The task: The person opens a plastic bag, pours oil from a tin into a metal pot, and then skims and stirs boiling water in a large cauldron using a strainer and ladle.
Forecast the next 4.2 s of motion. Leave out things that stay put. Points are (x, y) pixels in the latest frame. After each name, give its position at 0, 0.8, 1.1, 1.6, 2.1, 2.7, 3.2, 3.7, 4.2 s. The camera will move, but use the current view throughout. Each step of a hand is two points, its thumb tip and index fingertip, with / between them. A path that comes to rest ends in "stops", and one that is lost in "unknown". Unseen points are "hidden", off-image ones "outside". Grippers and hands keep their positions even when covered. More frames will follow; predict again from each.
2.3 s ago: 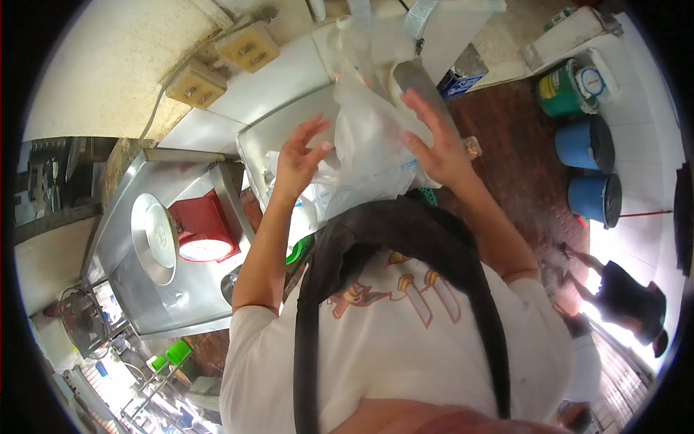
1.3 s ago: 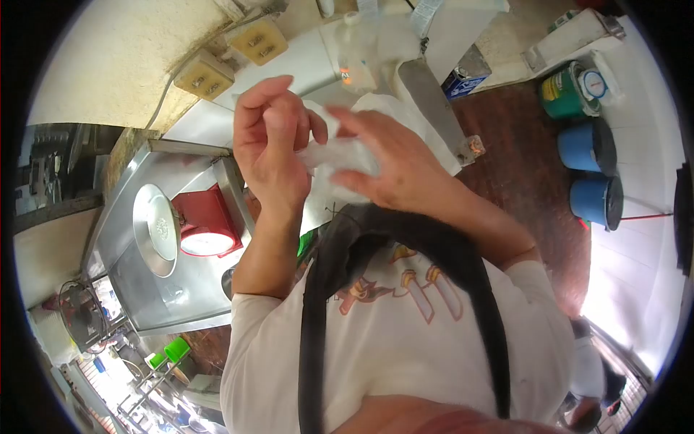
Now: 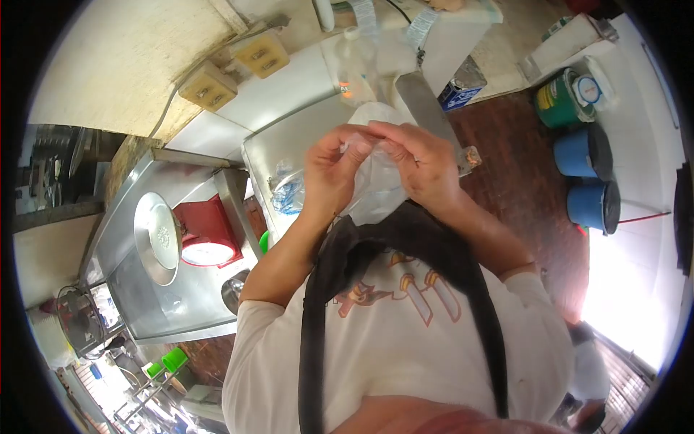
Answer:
translucent plastic bag: (374, 182) (364, 190) (359, 175) (356, 175) (371, 174) (406, 113) (385, 127) (378, 153) (364, 171)
white filled packet: (374, 117) (374, 117) hidden hidden hidden hidden hidden (377, 144) (376, 158)
left hand: (375, 150)/(371, 137) (337, 154)/(349, 150) (360, 130)/(369, 127) (365, 136)/(368, 118) (356, 138)/(360, 127) (355, 165)/(361, 147) (344, 140)/(342, 130) (352, 145)/(354, 144) (359, 152)/(359, 138)
right hand: (384, 144)/(374, 122) (394, 143)/(398, 133) (386, 147)/(386, 131) (388, 150)/(382, 126) (381, 154)/(378, 134) (476, 57)/(449, 53) (410, 123)/(403, 107) (406, 132)/(402, 123) (400, 130)/(397, 137)

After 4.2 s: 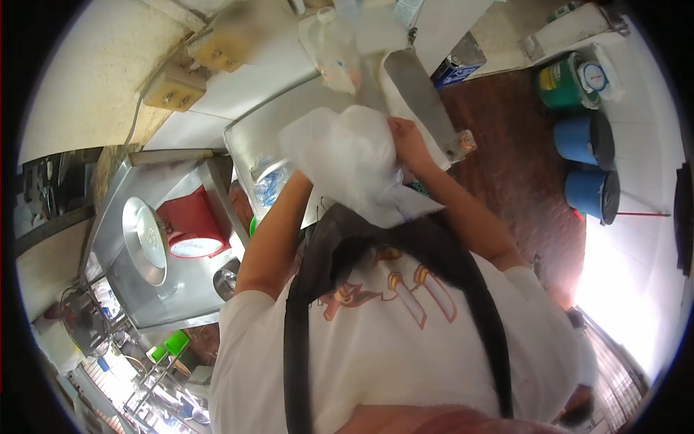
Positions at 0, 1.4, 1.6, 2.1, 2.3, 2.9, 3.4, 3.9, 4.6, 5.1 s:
translucent plastic bag: (349, 157) (350, 148) (346, 143) (431, 114) (437, 77) (396, 54) stops
white filled packet: (360, 146) (350, 148) (348, 143) (424, 117) (430, 80) (393, 61) (393, 61) (393, 61) hidden hidden
plastic bottle with orange label: (336, 52) (336, 52) (336, 52) (336, 52) (336, 52) (388, 94) (433, 113) (424, 95) stops
crumpled blue-printed plastic wrapper: (271, 184) (271, 184) (271, 184) (271, 184) (271, 184) (271, 184) (271, 184) (272, 178) (302, 324) (364, 384)
left hand: (339, 144)/(339, 128) (377, 166)/(324, 111) (370, 172)/(335, 136) (367, 120)/(365, 101) (345, 10)/(318, 7) (423, 52)/(396, 48) (463, 84)/(442, 67) (284, 180)/(270, 183) (315, 331)/(303, 325) (368, 383)/(367, 384)
right hand: (384, 120)/(381, 126) (339, 159)/(331, 114) (342, 158)/(343, 116) (439, 83)/(453, 67) (436, 46)/(450, 36) (459, 89)/(462, 60) (436, 117)/(433, 88) (450, 149)/(449, 128) (307, 314)/(299, 311) (324, 360)/(320, 353)

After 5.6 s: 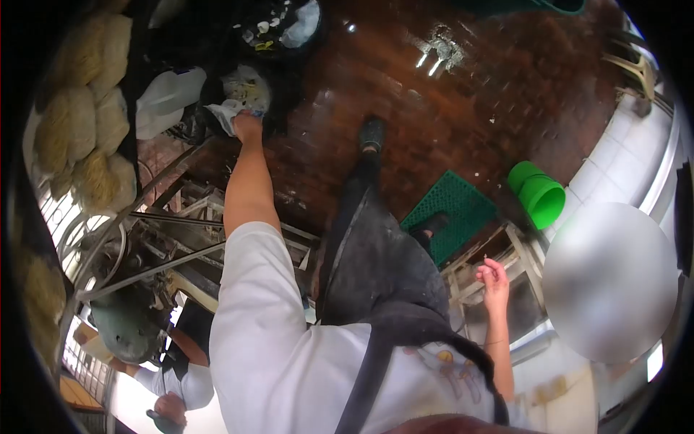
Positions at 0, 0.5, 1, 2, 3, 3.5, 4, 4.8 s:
crumpled blue-printed plastic wrapper: (253, 112) (259, 99) hidden hidden hidden hidden hidden hidden
left hand: (252, 116)/(250, 112) (248, 102)/(247, 97) (413, 231)/(424, 213) (465, 380)/(466, 375) (451, 355)/(448, 350) (453, 352)/(449, 350) (449, 359)/(446, 353) (456, 405)/(455, 402)
right hand: (486, 268)/(486, 261) (470, 261)/(470, 252) (485, 321)/(487, 314) (442, 397)/(446, 393) (389, 389)/(389, 386) (393, 388)/(394, 384) (398, 393)/(398, 389) (411, 389)/(412, 385)

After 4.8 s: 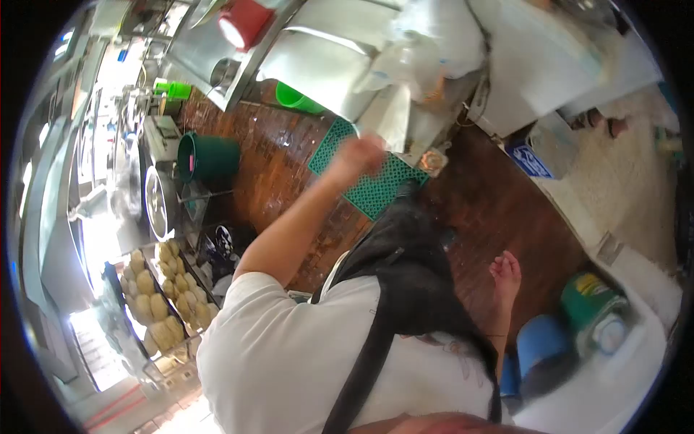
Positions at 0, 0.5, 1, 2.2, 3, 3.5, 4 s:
small metal pot: (224, 74) (225, 74) (213, 80) (498, 180) (504, 167) (502, 166) (506, 161)
small metal ladle: hidden (221, 76) (210, 85) (502, 171) (508, 157) stops
left hand: (378, 148)/(376, 153) (215, 87)/(219, 92) (214, 99)/(212, 100) (480, 184)/(475, 179) (489, 172)/(485, 166) (486, 172)/(484, 170) (491, 165)/(488, 159)
right hand: (507, 259)/(504, 253) (428, 210)/(429, 209) (447, 214)/(451, 212) (555, 137)/(555, 138) (549, 128)/(547, 131) (553, 128)/(551, 132) (558, 126)/(559, 127)

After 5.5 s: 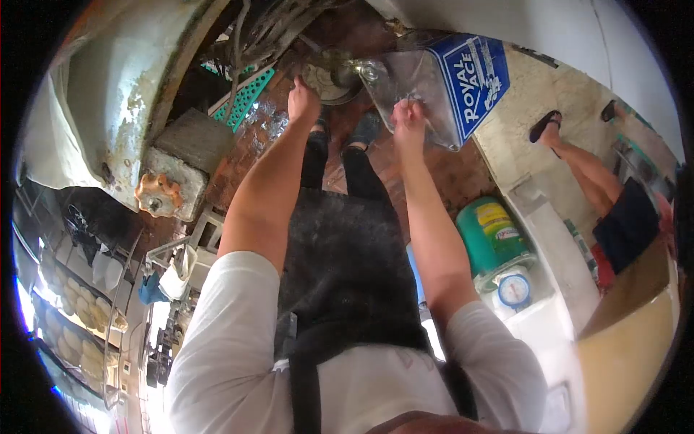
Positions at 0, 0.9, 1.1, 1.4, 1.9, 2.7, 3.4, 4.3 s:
small metal pot: (329, 78) (324, 74) (324, 75) (325, 75) (337, 73) (421, 69) (406, 136) (125, 364)
small metal ladle: (336, 72) (327, 68) (328, 69) (329, 70) (339, 65) (426, 66) (416, 129) (122, 359)
blue and silver Royal Ace oil tin: (434, 89) (433, 89) (434, 88) (434, 88) (438, 88) (511, 84) (512, 75) outside
left hand: (309, 90)/(301, 80) (304, 93)/(291, 79) (304, 93)/(295, 84) (304, 91)/(298, 84) (318, 93)/(307, 80) (390, 96)/(385, 79) (366, 151)/(348, 118) (128, 359)/(118, 341)
right hand: (402, 101)/(398, 110) (404, 102)/(400, 110) (404, 102)/(400, 113) (405, 102)/(400, 113) (422, 101)/(418, 106) (529, 67)/(524, 70) (514, 95)/(520, 90) (165, 378)/(153, 355)

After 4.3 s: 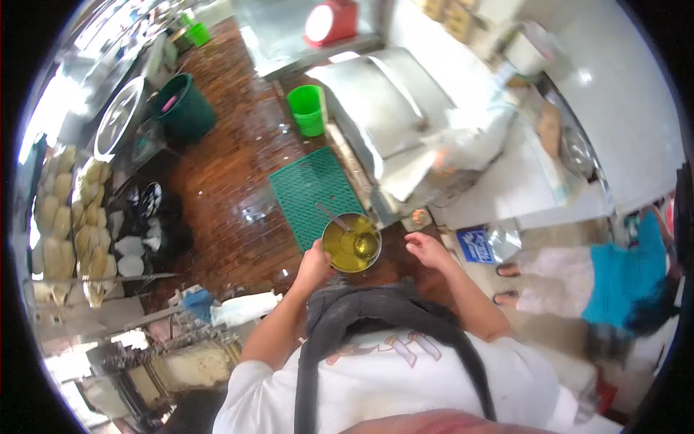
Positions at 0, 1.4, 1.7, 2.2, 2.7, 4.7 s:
small metal pot: (351, 243) (278, 37) (277, 36) hidden hidden hidden
small metal ladle: (358, 239) (280, 39) (278, 36) hidden hidden hidden
left hand: (326, 254)/(325, 244) (264, 42)/(265, 43) (266, 38)/(266, 44) (184, 44)/(185, 49) (171, 34)/(173, 34) (147, 10)/(144, 13)
right hand: (408, 246)/(407, 239) (257, 49)/(261, 49) (238, 36)/(242, 36) (216, 31)/(220, 34) (209, 17)/(213, 18) unknown

